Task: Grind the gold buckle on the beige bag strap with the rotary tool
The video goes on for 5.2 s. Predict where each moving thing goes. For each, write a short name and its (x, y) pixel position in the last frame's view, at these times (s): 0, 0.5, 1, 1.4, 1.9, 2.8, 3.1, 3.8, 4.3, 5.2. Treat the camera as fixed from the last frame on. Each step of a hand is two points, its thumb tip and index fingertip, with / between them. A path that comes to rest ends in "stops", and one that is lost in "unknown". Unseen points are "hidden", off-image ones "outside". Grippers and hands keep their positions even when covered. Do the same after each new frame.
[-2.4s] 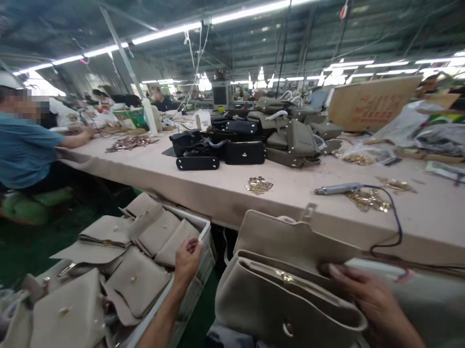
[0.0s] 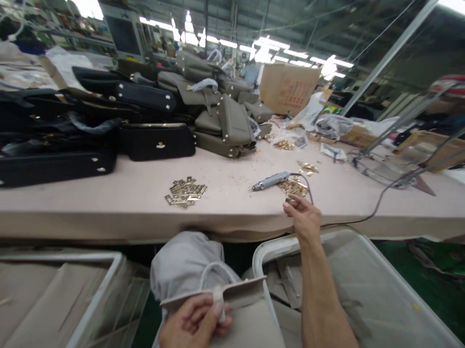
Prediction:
beige flap handbag: (232, 317) outside outside outside outside outside outside outside outside outside
gold buckle front plate: (289, 201) (229, 279) (232, 273) (222, 296) (221, 297) (224, 287) (219, 286) (228, 280) (233, 281) (232, 271)
left hand: (228, 292)/(221, 294) (232, 279)/(227, 278) (231, 284)/(227, 279) (227, 296)/(230, 284) (224, 300)/(229, 285) (226, 292)/(219, 290) (227, 293)/(218, 290) (233, 283)/(239, 272) (237, 279)/(244, 278) (241, 278)/(234, 266)
right hand: (288, 201)/(292, 193) (232, 275)/(236, 269) (234, 283)/(234, 265) (225, 285)/(227, 278) (221, 288)/(224, 281) (231, 296)/(222, 287) (232, 304)/(216, 302) (231, 279)/(226, 268) (231, 269)/(231, 271) (235, 268)/(232, 264)

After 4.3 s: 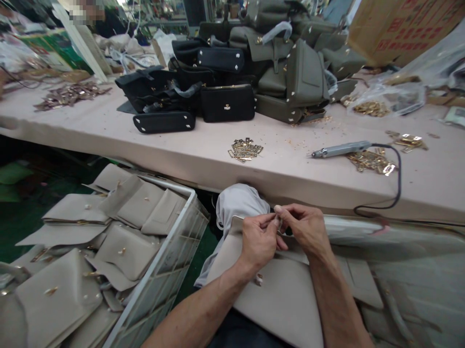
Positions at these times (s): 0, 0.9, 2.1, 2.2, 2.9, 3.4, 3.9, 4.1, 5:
beige flap handbag: (275, 290) (275, 293) (240, 247) (239, 246) (256, 242) (264, 250) (267, 254) (265, 260) (264, 276)
gold buckle frame: hidden hidden hidden (247, 155) (269, 161) (271, 161) (269, 165) (273, 181) (262, 205)
left hand: (283, 218)/(288, 222) (287, 219)/(279, 213) (275, 210)/(276, 214) (272, 210)/(274, 214) (254, 199)/(256, 204) (263, 197)/(263, 204) (265, 199)/(265, 204) (264, 201)/(266, 205) (263, 210)/(272, 204)
right hand: (278, 210)/(276, 215) (281, 211)/(277, 210) (253, 162)/(253, 160) (248, 159)/(247, 157) (273, 160)/(272, 162) (272, 164)/(274, 160) (269, 166)/(272, 168) (270, 180)/(274, 178) (264, 199)/(265, 197)

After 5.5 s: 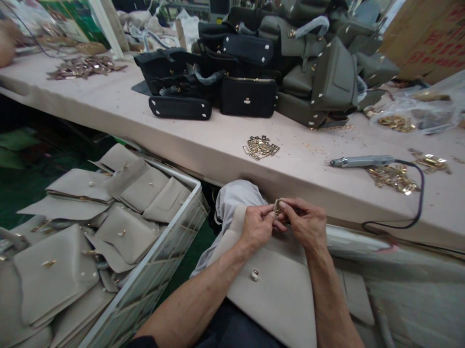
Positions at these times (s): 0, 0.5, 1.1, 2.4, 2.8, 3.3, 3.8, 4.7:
beige flap handbag: (272, 280) (272, 281) (273, 281) (274, 284) (279, 278) (280, 264) stops
gray corded rotary tool: (362, 161) (362, 161) (362, 161) (362, 161) (362, 161) (362, 161) (361, 160) (376, 167)
left hand: (280, 213)/(287, 207) (278, 214)/(285, 207) (279, 214)/(285, 207) (283, 215)/(286, 218) (286, 212)/(285, 216) (290, 209)/(287, 217) (286, 208)/(285, 219) (286, 211)/(286, 221)
right hand: (281, 203)/(280, 201) (283, 205)/(281, 200) (283, 208)/(280, 201) (284, 207)/(280, 200) (285, 208)/(280, 203) (284, 204)/(279, 206) (352, 153)/(378, 157) (384, 154)/(384, 160)

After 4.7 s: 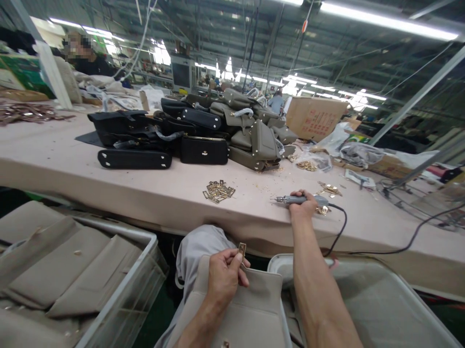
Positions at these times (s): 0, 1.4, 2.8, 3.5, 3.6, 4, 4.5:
beige flap handbag: (247, 315) (247, 311) (249, 317) outside outside stops
gray corded rotary tool: (302, 199) hidden (299, 201) (286, 235) stops

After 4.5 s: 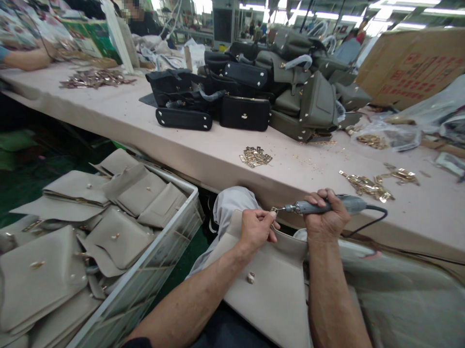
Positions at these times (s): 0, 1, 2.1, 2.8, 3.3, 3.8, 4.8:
gray corded rotary tool: (327, 206) (340, 206) (342, 208) (338, 208) (339, 207) (336, 203) (310, 190)
right hand: (328, 194)/(332, 197) (345, 194)/(349, 197) (339, 196)/(347, 197) (329, 195)/(337, 195) (328, 193)/(333, 193) (315, 190)/(318, 191) (278, 188)/(285, 187)

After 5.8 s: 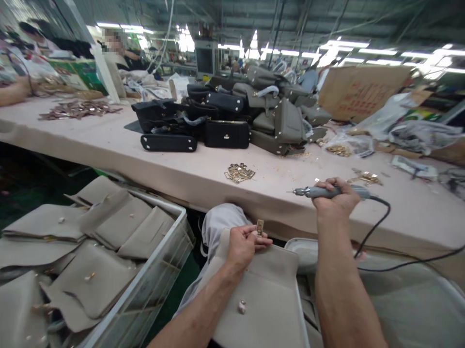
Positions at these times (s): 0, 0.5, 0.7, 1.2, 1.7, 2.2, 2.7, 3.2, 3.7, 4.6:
beige flap handbag: (258, 298) (261, 278) (261, 274) (262, 269) (262, 271) (262, 272) (261, 273) (260, 275) (259, 280) (258, 281)
gray corded rotary tool: (328, 187) (323, 181) (323, 181) (321, 181) (322, 182) (322, 182) (322, 182) (325, 185) stops

